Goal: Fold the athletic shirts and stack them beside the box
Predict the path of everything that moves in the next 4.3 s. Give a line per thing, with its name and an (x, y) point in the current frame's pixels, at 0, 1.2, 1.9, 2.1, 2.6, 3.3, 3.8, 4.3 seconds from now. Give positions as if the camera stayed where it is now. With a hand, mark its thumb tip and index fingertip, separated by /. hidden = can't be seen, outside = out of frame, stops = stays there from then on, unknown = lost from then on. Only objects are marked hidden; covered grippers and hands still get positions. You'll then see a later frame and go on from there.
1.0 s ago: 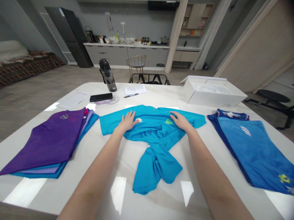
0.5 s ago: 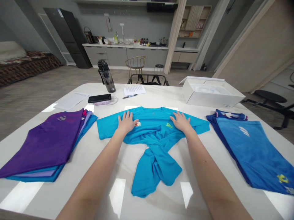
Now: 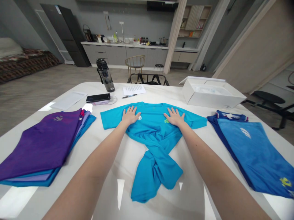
turquoise athletic T-shirt: (154, 136) (156, 126) (158, 128) (156, 130) (155, 149) (152, 150) (147, 151) (149, 161)
left hand: (140, 112)/(136, 107) (156, 123)/(153, 115) (163, 142)/(163, 137) (162, 148)/(162, 145) (147, 169)/(152, 167) (135, 185)/(145, 173) (104, 179)/(112, 173) (148, 207)/(152, 187)
right hand: (164, 113)/(168, 108) (160, 116)/(161, 114) (165, 134)/(164, 133) (167, 147)/(165, 143) (157, 191)/(154, 187) (161, 183)/(160, 167) (168, 186)/(169, 177) (167, 210)/(160, 194)

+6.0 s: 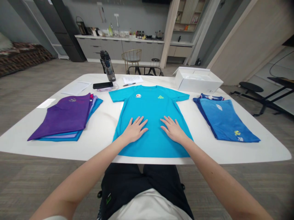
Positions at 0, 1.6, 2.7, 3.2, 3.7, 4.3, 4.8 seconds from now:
turquoise athletic T-shirt: (151, 116) (157, 116) (155, 108) (149, 119) (145, 115) (145, 116) (146, 119)
left hand: (148, 129)/(148, 121) (165, 90)/(164, 89) (157, 81)/(163, 85) unknown
right hand: (161, 127)/(160, 120) (185, 98)/(187, 98) (166, 75)/(169, 80) (161, 86)/(161, 84) (159, 81)/(159, 82) (153, 89)/(154, 87) (156, 100)/(156, 99)

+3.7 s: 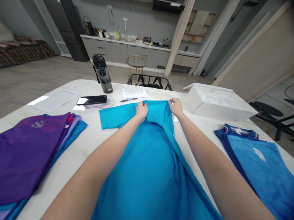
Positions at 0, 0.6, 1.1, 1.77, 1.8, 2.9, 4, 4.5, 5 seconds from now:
turquoise athletic T-shirt: (147, 153) (146, 156) (148, 165) (146, 175) (146, 178) outside (141, 211) (146, 170) (146, 159)
left hand: (146, 103)/(146, 102) (155, 124)/(154, 117) (155, 124)/(154, 117) (170, 160)/(175, 158) (170, 162)/(175, 160) outside outside (165, 174)/(166, 164) (145, 113)/(143, 109)
right hand: (169, 101)/(169, 101) (160, 113)/(161, 108) (165, 133)/(163, 128) (179, 172)/(176, 162) (180, 173)/(176, 163) outside outside (169, 156)/(168, 151) (170, 114)/(170, 110)

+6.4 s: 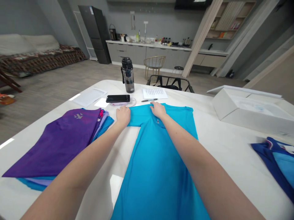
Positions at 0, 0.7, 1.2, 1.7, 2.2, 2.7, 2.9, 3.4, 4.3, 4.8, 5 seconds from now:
turquoise athletic T-shirt: (157, 153) (162, 157) (169, 162) (170, 159) (172, 158) (173, 164) (174, 166) (173, 165) (178, 175) (184, 177) (187, 182)
left hand: (126, 110)/(127, 111) (152, 95)/(153, 95) (166, 116)/(168, 113) (166, 106)/(166, 107) (166, 104)/(166, 101) (174, 131)/(175, 128) (172, 139)/(174, 130) (168, 162)/(167, 153) (137, 216)/(133, 212) outside outside
right hand: (151, 106)/(151, 103) (162, 102)/(161, 102) (182, 114)/(184, 120) (185, 121)/(184, 123) (191, 116)/(191, 115) (182, 130)/(181, 125) (178, 138)/(177, 128) (174, 152)/(171, 147) (157, 179)/(155, 175) (182, 192)/(176, 187) (178, 202)/(179, 192)

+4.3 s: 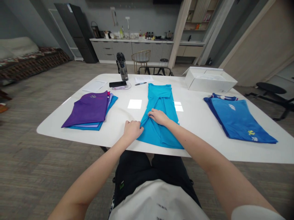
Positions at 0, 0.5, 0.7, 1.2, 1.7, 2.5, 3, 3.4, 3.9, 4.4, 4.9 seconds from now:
turquoise athletic T-shirt: (160, 112) (162, 110) (163, 110) (163, 111) (164, 112) (165, 111) (166, 109) (163, 101) (163, 100) (163, 96) (161, 97)
left hand: (141, 126)/(139, 128) (167, 138)/(165, 137) (170, 139)/(166, 139) (163, 143)/(166, 143) (149, 133)/(155, 138) (154, 140)/(156, 138) (155, 132)/(156, 131) (155, 97)/(157, 102) (157, 99)/(156, 98) (155, 86)/(155, 84) (155, 86)/(154, 85)
right hand: (150, 116)/(148, 116) (162, 117)/(160, 118) (160, 121)/(161, 119) (162, 134)/(162, 127) (180, 132)/(176, 134) (180, 141)/(178, 138) (179, 133)/(181, 134) (175, 99)/(175, 106) (173, 100)/(172, 102) (172, 88)/(170, 88) (167, 87)/(167, 87)

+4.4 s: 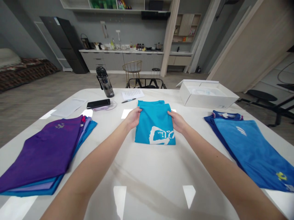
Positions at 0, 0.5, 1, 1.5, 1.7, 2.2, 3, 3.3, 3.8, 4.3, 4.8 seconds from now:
turquoise athletic T-shirt: (155, 123) (153, 118) (153, 116) (152, 116) (152, 116) (152, 116) (152, 116) (152, 116) (153, 116) (153, 119) (153, 121)
left hand: (143, 110)/(144, 107) (145, 105)/(144, 103) (145, 101)/(147, 95) (152, 107)/(150, 103) (151, 107)/(149, 105) (152, 114)/(150, 110) (155, 131)/(152, 121) (145, 135)/(146, 127) (135, 135)/(138, 132) (135, 136)/(137, 137) (136, 140)/(137, 140)
right hand: (166, 111)/(163, 111) (160, 106)/(160, 105) (161, 99)/(161, 95) (153, 105)/(155, 102) (155, 106)/(158, 103) (154, 113)/(156, 110) (156, 129)/(157, 121) (163, 135)/(162, 127) (169, 135)/(167, 132) (171, 138)/(169, 139) (170, 141)/(169, 142)

